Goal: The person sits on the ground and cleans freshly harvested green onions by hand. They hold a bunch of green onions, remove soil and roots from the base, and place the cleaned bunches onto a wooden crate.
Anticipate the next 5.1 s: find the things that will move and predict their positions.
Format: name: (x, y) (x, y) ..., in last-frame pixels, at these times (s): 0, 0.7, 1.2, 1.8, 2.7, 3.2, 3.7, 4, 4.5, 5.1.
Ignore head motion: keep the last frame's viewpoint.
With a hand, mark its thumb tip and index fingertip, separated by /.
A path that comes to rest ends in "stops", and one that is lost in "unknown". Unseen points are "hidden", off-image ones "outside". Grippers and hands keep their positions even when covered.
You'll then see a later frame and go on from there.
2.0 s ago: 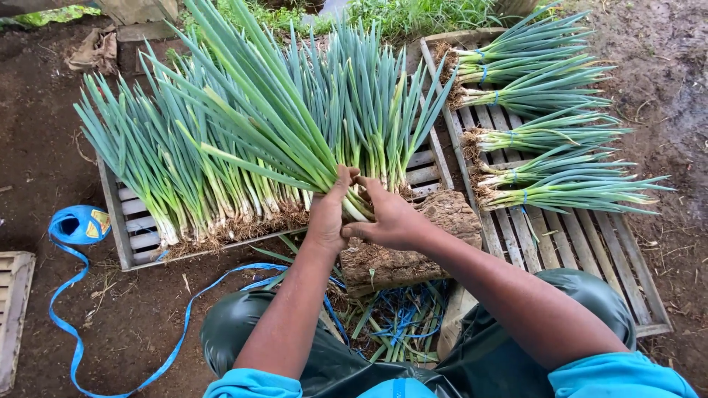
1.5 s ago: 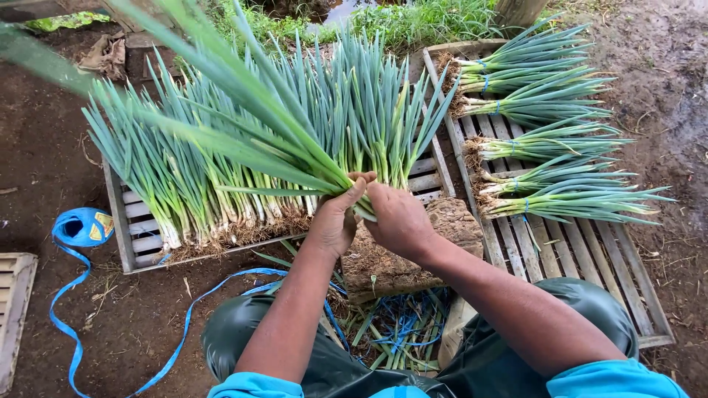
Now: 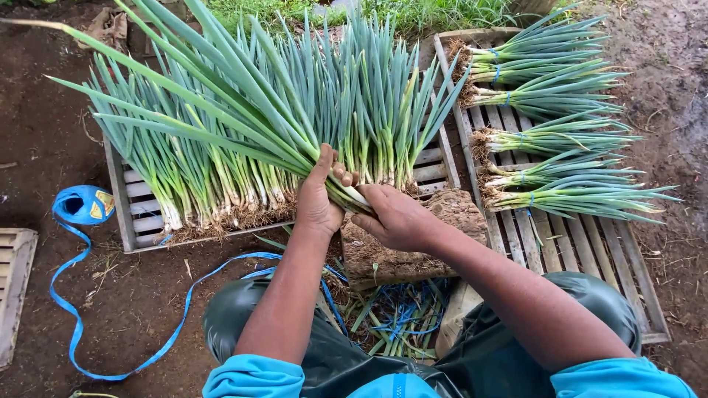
large bunch of green onions: (263, 124) (261, 125) (269, 133) (244, 122) (219, 116) (216, 114) (215, 115) (210, 118) stops
left hand: (326, 144)/(335, 159) (327, 145)/(321, 161) (341, 154)/(334, 172) (305, 137)/(305, 161) (305, 145)/(300, 152) (292, 147)/(293, 148) (294, 150)/(293, 147) (288, 149)/(285, 149) (287, 147)/(288, 157) (292, 148)/(291, 151)
right hand: (354, 220)/(358, 196) (382, 163)/(364, 168) (402, 172)/(363, 186) (384, 192)/(367, 187) (380, 213)/(377, 207) (375, 208)/(374, 203) (379, 206)/(375, 203) (374, 212)/(376, 195) (385, 202)/(377, 194) (383, 207)/(372, 198)

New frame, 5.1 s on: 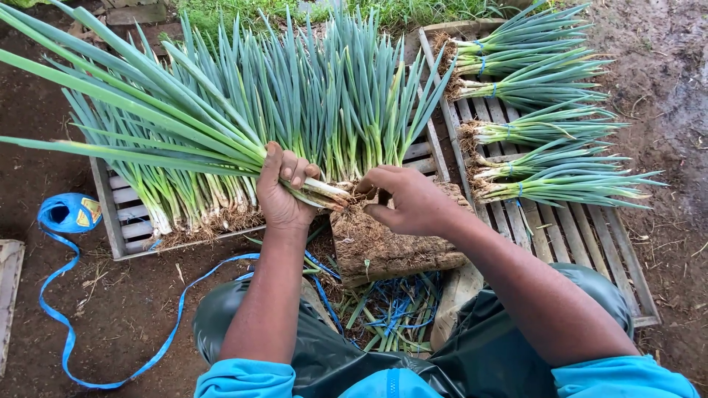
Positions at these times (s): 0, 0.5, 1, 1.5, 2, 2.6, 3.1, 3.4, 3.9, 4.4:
large bunch of green onions: (190, 123) (195, 118) (193, 120) (195, 117) (183, 119) (176, 115) (186, 118) (149, 124) (145, 119) (159, 110)
left hand: (277, 148)/(275, 151) (280, 147)/(279, 148) (278, 147)/(275, 147) (283, 147)/(279, 147) (272, 148)/(271, 154) (272, 150)/(267, 158) (291, 155)/(281, 168) (256, 151)/(251, 164) (242, 150)/(233, 153) (244, 142)/(235, 145)
right hand: (369, 203)/(358, 195) (392, 188)/(379, 170) (390, 185)/(384, 188) (370, 201)/(375, 194) (383, 194)/(384, 202) (365, 208)/(358, 173) (367, 203)/(374, 211) (393, 221)/(397, 224) (397, 194)/(380, 184) (380, 206)/(383, 211)

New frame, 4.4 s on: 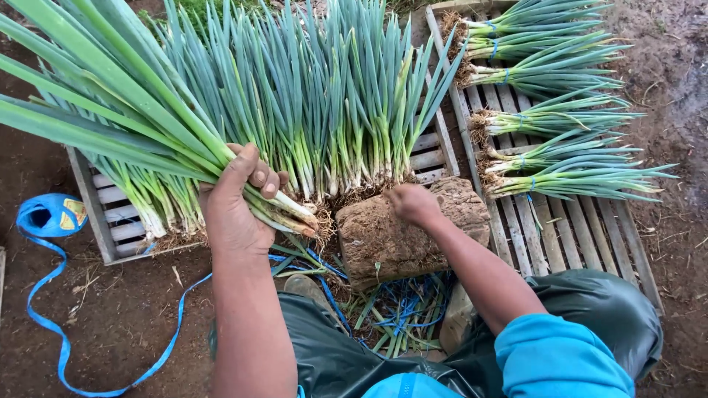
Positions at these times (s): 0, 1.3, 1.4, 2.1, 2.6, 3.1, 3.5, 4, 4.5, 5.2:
large bunch of green onions: (155, 116) (207, 116) (211, 115) (269, 110) (237, 106) (169, 136) (178, 144) (178, 153) (155, 185) (184, 174)
single green onion: hidden (413, 73) (401, 79) (316, 113) hidden hidden hidden hidden hidden hidden
left hand: (254, 149)/(244, 152) (296, 156)/(286, 161) (299, 154)/(290, 160) (357, 165)/(330, 148) (348, 161)/(334, 155) (286, 157)/(278, 150) (292, 152)/(281, 158) (294, 151)/(289, 167) (240, 150)/(254, 171) (283, 155)/(287, 177)
right hand: (389, 203)/(391, 207) (386, 150)/(383, 140) (388, 160)/(382, 149) (368, 207)/(345, 168) (377, 210)/(343, 173) (370, 258)/(360, 174) (384, 201)/(391, 198) (386, 188)/(387, 191) (414, 161)/(413, 162) (373, 196)/(377, 189)

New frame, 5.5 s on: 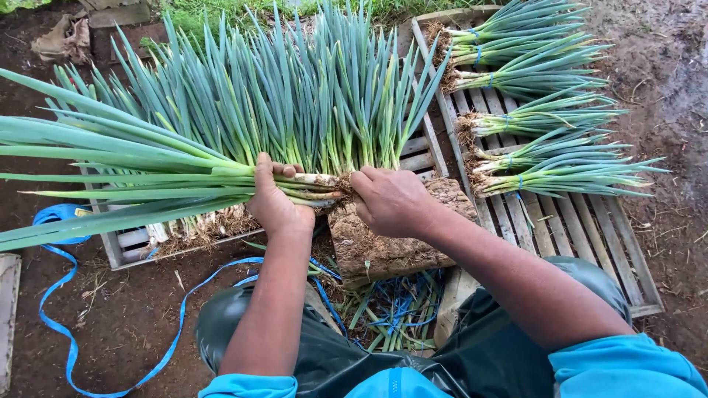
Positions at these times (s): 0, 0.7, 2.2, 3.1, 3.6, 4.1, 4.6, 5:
large bunch of green onions: (177, 174) (181, 167) (180, 147) (179, 127) (169, 140) (180, 127) (166, 137) (182, 129)
left hand: (267, 155)/(275, 173) (277, 154)/(282, 174) (253, 160)/(258, 172) (285, 179)/(279, 171) (274, 163)/(267, 158) (287, 163)/(278, 152) (277, 158)/(268, 157) (293, 155)/(282, 150)
right hand: (360, 201)/(361, 190) (358, 190)/(368, 187) (393, 181)/(361, 175) (373, 181)/(369, 184) (338, 227)/(336, 198) (351, 212)/(345, 198) (307, 226)/(302, 158) (306, 209)/(303, 177)

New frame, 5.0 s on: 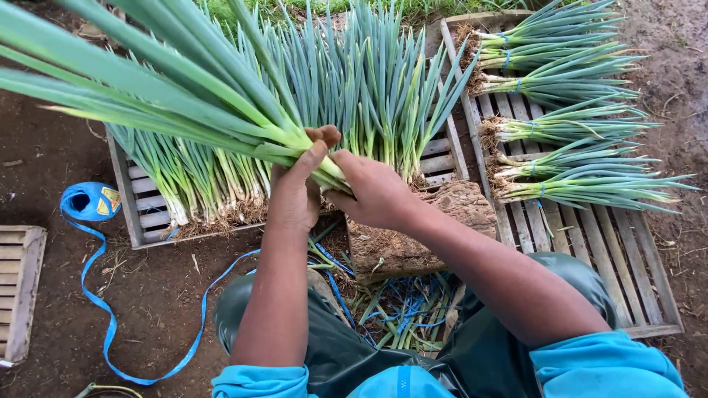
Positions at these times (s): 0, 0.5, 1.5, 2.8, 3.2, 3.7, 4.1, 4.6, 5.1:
large bunch of green onions: (221, 111) (182, 138) (63, 177) (163, 132) (272, 125) (300, 147) (293, 140) (265, 133) (245, 132)
small cluster of green onions: hidden hidden hidden (365, 70) (383, 84) (439, 53) (324, 121) (299, 120) hidden
left hand: (327, 142)/(315, 137) (266, 131)/(276, 145) (155, 166)/(146, 167) (262, 154)/(254, 157) (349, 164)/(348, 170) (350, 167)/(362, 179) (362, 163)/(368, 164) (345, 162)/(351, 162) (337, 164)/(341, 161)
right hand: (331, 198)/(331, 167) (309, 196)/(300, 150) (301, 212)/(308, 194) (407, 167)/(398, 155) (417, 199)/(405, 171) (427, 162)/(420, 131) (404, 206)/(387, 188) (398, 215)/(373, 194) (401, 189)/(384, 167)

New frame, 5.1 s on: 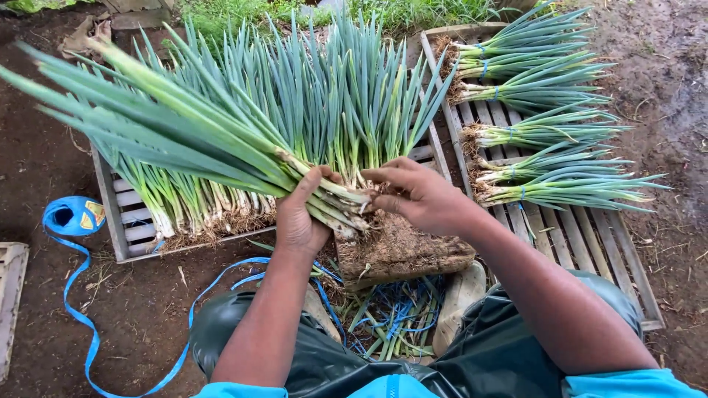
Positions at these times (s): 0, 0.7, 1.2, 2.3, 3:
large bunch of green onions: (227, 144) (220, 150) (208, 149) (207, 153) (215, 153)
left hand: (319, 173)/(323, 170) (318, 168)/(307, 166) (285, 160)/(282, 162) (296, 162)/(291, 172) (297, 162)/(293, 168)
right hand: (380, 195)/(364, 174) (366, 203)/(359, 200) (371, 203)/(367, 178) (378, 199)/(374, 211) (378, 186)/(383, 197)

